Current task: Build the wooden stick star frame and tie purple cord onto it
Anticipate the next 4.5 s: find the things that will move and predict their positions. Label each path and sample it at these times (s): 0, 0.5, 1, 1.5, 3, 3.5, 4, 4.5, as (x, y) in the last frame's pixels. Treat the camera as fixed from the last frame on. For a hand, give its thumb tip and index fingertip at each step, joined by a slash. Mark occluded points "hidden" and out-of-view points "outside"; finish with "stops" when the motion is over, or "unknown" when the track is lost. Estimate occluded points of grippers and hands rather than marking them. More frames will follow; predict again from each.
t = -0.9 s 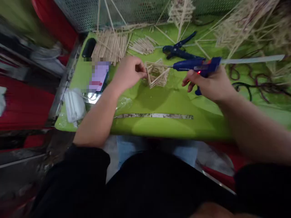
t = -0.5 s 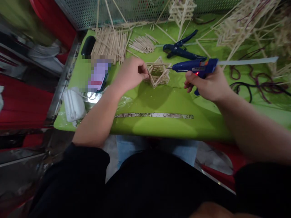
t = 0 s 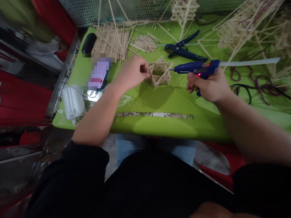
blue hot glue gun: (200, 68) (200, 69) (199, 69) (198, 70) (206, 63) (198, 71) (197, 73) (196, 74)
translucent white glue stick: (250, 62) (247, 63) (248, 63) (246, 63) (260, 60) (251, 64) (247, 64) (245, 64)
right hand: (183, 75)/(190, 84) (181, 76)/(193, 85) (181, 76)/(194, 85) (181, 76)/(193, 86) (190, 67)/(194, 75) (185, 78)/(186, 84) (184, 81)/(193, 91) (181, 82)/(192, 90)

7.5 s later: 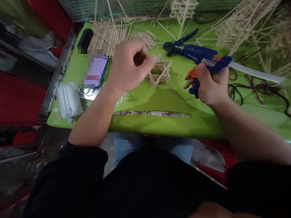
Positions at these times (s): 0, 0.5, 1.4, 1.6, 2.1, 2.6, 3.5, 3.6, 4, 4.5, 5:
blue hot glue gun: (206, 59) (189, 60) (173, 60) (172, 65) (171, 66) (167, 62) (173, 70) (172, 69) (170, 65) (172, 74) (172, 77)
translucent white glue stick: (257, 73) (225, 88) (194, 77) (190, 80) (192, 81) (190, 79) (195, 81) (195, 81) (198, 82) hidden hidden
left hand: (160, 52)/(146, 70) (193, 83)/(184, 86) (171, 69)/(171, 90) (167, 67)/(171, 90) (168, 68)/(172, 90) (163, 61)/(171, 83) (172, 74)/(174, 91) (172, 72)/(174, 89) (170, 67)/(174, 87) (173, 76)/(183, 96) (173, 77)/(185, 95)
right hand: (195, 62)/(188, 72) (186, 80)/(170, 83) (194, 84)/(191, 84) (190, 84)/(187, 87) (194, 74)/(187, 93) (183, 84)/(185, 78) (187, 76)/(184, 92) unknown

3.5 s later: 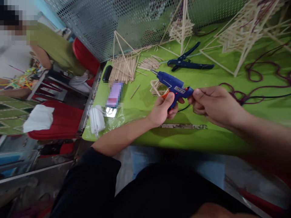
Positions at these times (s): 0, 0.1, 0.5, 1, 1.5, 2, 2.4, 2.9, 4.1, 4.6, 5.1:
blue hot glue gun: (175, 87) (174, 85) (171, 83) (174, 91) (175, 93) (172, 93) (169, 86) (206, 77) (204, 74) (206, 71) hidden
small wooden stick star frame: (157, 88) (157, 88) (157, 88) (157, 88) (157, 88) (157, 88) (157, 88) (157, 88) (166, 86) (168, 82) (169, 85)
translucent white glue stick: (201, 92) (201, 92) (204, 93) hidden hidden hidden (202, 95) hidden (246, 72) (248, 69) hidden
left hand: (173, 91)/(181, 103) (174, 89)/(181, 102) (171, 85)/(180, 100) (175, 93)/(189, 109) (176, 93)/(191, 107) (174, 93)/(189, 107) (171, 89)/(182, 110) (198, 115)/(190, 122) (156, 96)/(154, 75) (161, 94)/(155, 71) (162, 101)/(157, 76)

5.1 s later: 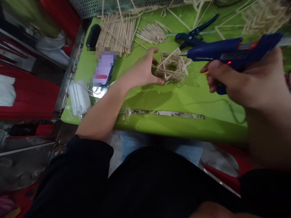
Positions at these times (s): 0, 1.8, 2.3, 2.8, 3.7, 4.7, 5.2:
left hand: (163, 84)/(161, 51) (162, 81)/(161, 56) (164, 81)/(161, 56) (160, 81)/(160, 58) (161, 81)/(161, 59) (163, 84)/(159, 51) (162, 84)/(161, 54)

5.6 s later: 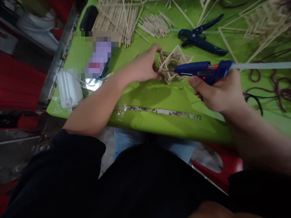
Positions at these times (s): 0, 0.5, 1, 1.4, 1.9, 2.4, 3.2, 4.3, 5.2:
blue hot glue gun: (205, 70) (205, 71) (204, 72) (205, 73) (217, 63) (225, 58) (238, 52) (227, 58) (223, 60)
small wooden stick star frame: (175, 64) (175, 64) (175, 64) (175, 64) (175, 65) (175, 64) (176, 61) (183, 55) (185, 53)
translucent white glue stick: (262, 66) (263, 67) (261, 69) (261, 70) (274, 66) (287, 70) outside (284, 57) (280, 58)
left hand: (161, 82)/(164, 51) (161, 81)/(163, 53) (161, 82)/(164, 53) (160, 81)/(162, 53) (161, 81)/(162, 54) (159, 81)/(162, 53) (162, 79)/(162, 52) (173, 78)/(170, 47) (173, 76)/(170, 44)
right hand: (187, 79)/(194, 87) (185, 82)/(199, 89) (183, 84)/(195, 89) (185, 82)/(188, 80) (196, 69)/(196, 76) (209, 65)/(204, 69) (223, 54)/(212, 72) (210, 65)/(206, 77) (204, 70)/(208, 84)

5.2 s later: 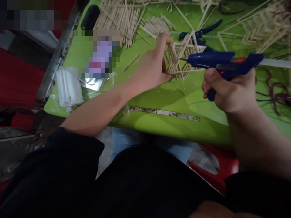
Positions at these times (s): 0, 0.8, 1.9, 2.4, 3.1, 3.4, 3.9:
blue hot glue gun: (223, 64) (221, 64) (221, 65) (231, 59) outside (285, 31) outside
small wooden stick star frame: (186, 56) (186, 56) (186, 54) (184, 49) (194, 53) stops
translucent white glue stick: (277, 63) (275, 64) (273, 70) (286, 66) outside outside outside
left hand: (173, 78)/(171, 46) (167, 75)/(171, 47) (165, 72)/(172, 44) (177, 69)/(168, 46) (175, 69)/(169, 50) (176, 70)/(170, 49) (172, 73)/(178, 40)
right hand: (204, 72)/(207, 86) (203, 73)/(207, 86) (196, 73)/(201, 76) (211, 64)/(210, 70) (271, 32)/(240, 51) (225, 49)/(233, 56) (267, 29)/(247, 48)

